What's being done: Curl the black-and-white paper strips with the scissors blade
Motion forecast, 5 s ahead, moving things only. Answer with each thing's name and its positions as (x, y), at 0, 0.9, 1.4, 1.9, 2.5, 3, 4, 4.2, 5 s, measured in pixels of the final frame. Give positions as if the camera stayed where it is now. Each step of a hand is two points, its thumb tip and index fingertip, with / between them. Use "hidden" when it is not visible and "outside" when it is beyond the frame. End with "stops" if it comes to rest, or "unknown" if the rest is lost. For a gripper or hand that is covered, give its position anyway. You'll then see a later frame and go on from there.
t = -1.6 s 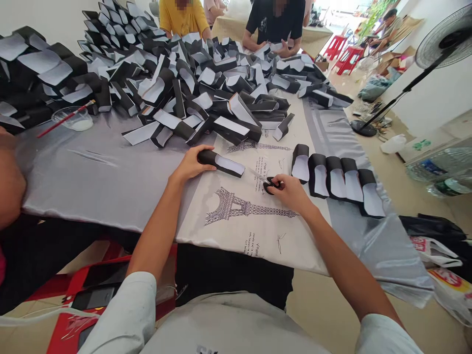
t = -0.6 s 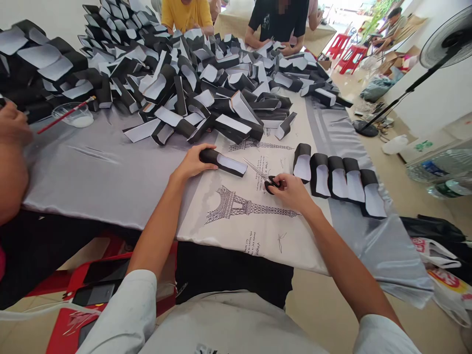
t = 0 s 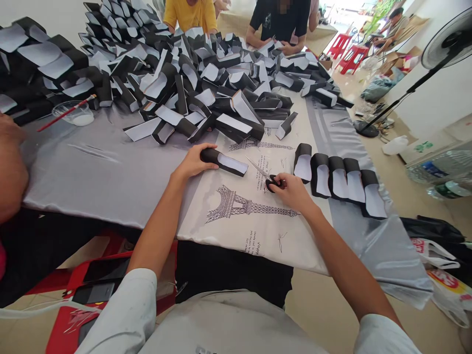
black-handled scissors: (268, 177) (266, 178) (267, 178) (265, 180) (265, 180) (265, 179) (263, 181) (265, 179) (285, 170)
left hand: (220, 167)/(218, 148) (220, 167)/(218, 149) (220, 167)/(218, 149) (219, 167)/(218, 149) (220, 167)/(218, 149) (219, 167)/(217, 149) (219, 167)/(217, 149) (219, 167)/(218, 149) (223, 167)/(225, 142)
right hand: (268, 184)/(278, 187) (266, 188)/(277, 188) (267, 185)/(278, 188) (268, 187)/(277, 188) (268, 187)/(277, 189) (267, 189)/(276, 188) (269, 189)/(278, 189) (270, 188)/(279, 189) (273, 179)/(273, 177)

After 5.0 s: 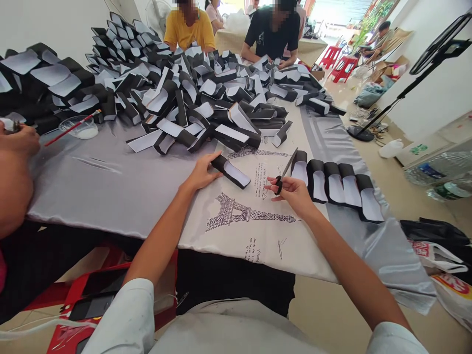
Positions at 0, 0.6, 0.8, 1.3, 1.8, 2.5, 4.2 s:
black-handled scissors: (282, 177) (276, 179) (278, 179) (275, 182) (275, 184) (279, 193) (279, 174)
black-and-white paper strip: (231, 171) (245, 168) (264, 166) (283, 164) (296, 165) (318, 166) (316, 181)
black-and-white paper strip: (299, 168) (299, 168) (299, 168) (299, 168) (299, 168) (333, 167) (331, 171)
black-and-white paper strip: (317, 181) (317, 181) (317, 181) (317, 181) (317, 181) (346, 169) (346, 169)
black-and-white paper strip: (334, 183) (334, 183) (334, 183) (334, 183) (334, 183) (370, 176) (351, 179)
black-and-white paper strip: (350, 185) (350, 185) (350, 185) (350, 185) (350, 185) (373, 197) (364, 197)
black-and-white paper strip: (369, 199) (369, 199) (369, 199) (369, 199) (369, 199) (377, 210) (372, 211)
left hand: (223, 175)/(224, 151) (247, 181)/(258, 174) (267, 192)/(271, 184) (278, 185)/(282, 178) unknown
right hand: (271, 186)/(271, 184) (268, 187)/(269, 188) (272, 188)/(274, 191) (271, 192)/(280, 197) (273, 194)/(282, 200) (277, 199)/(285, 205) (277, 184)/(280, 188)

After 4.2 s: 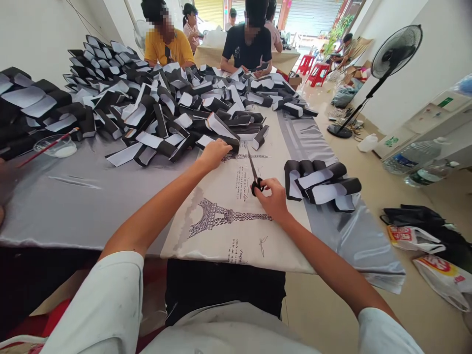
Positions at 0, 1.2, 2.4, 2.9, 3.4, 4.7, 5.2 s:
black-handled scissors: (255, 177) (246, 163) (246, 189) stops
black-and-white paper strip: (218, 145) (220, 171) stops
left hand: (225, 155)/(232, 150) (216, 178)/(211, 172) (218, 187)/(216, 170) (222, 188)/(216, 170) stops
right hand: (254, 187)/(258, 190) (243, 170)/(253, 175) (248, 195)/(259, 198) (246, 197)/(256, 199) (247, 196)/(257, 198) (248, 196)/(259, 198) (249, 194)/(261, 197)

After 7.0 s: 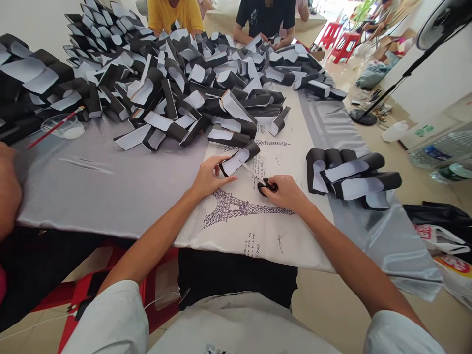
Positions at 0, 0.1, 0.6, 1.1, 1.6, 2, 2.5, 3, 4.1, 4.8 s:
black-handled scissors: (260, 182) (260, 182) (258, 183) (255, 184) (255, 186) (254, 187) (254, 189) (254, 189) (254, 191) (253, 185)
left hand: (240, 178)/(232, 158) (240, 180)/(232, 159) (241, 183)/(233, 161) (240, 181)/(232, 162) (240, 181)/(231, 161) (240, 182)/(231, 162) (233, 184)/(230, 171) (235, 183)/(230, 175) (235, 183)/(230, 174) (232, 170)/(226, 151)
right hand: (264, 189)/(277, 191) (263, 190)/(277, 192) (262, 190)/(275, 193) (260, 193)/(274, 195) (258, 194)/(271, 196) (257, 196)/(270, 199) stops

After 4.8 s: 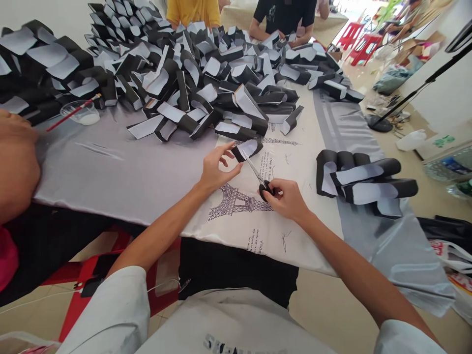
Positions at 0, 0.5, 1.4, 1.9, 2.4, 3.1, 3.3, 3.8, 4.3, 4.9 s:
black-and-white paper strip: (247, 149) (245, 151) (237, 152) (239, 148) (234, 142) (225, 144) stops
left hand: (241, 164)/(237, 144) (242, 164)/(236, 148) (233, 156)/(230, 148) (232, 159)/(231, 143) (235, 161)/(231, 143) (233, 160)/(231, 149) (232, 160)/(230, 149) (234, 157)/(229, 147) stops
right hand: (263, 191)/(277, 197) (258, 193)/(275, 201) (262, 195)/(274, 200) (264, 191)/(278, 197) (262, 195)/(276, 199) (264, 193)/(275, 199) (264, 191)/(279, 198) (262, 189)/(262, 188) (264, 190)/(272, 193) (265, 192)/(276, 193)

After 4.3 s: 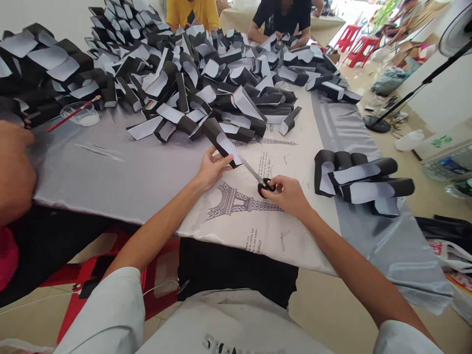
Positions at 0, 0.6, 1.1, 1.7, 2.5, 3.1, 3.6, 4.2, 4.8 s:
black-handled scissors: (260, 180) (262, 180) (262, 180) (263, 177) (263, 177) (263, 178) (267, 173) (263, 178) (261, 180)
left hand: (234, 155)/(227, 145) (235, 157)/(228, 146) (234, 158)/(226, 148) (234, 158)/(226, 149) (234, 158)/(226, 148) (235, 158)/(227, 148) (235, 159)/(227, 150) (235, 159)/(227, 150) (227, 148)/(227, 150)
right hand: (262, 190)/(270, 192) (264, 191)/(275, 193) (263, 190)/(272, 192) (266, 186)/(276, 191) (267, 186)/(278, 192) (265, 188)/(277, 192) (269, 183)/(280, 189) (265, 187)/(275, 192) (263, 189)/(276, 194)

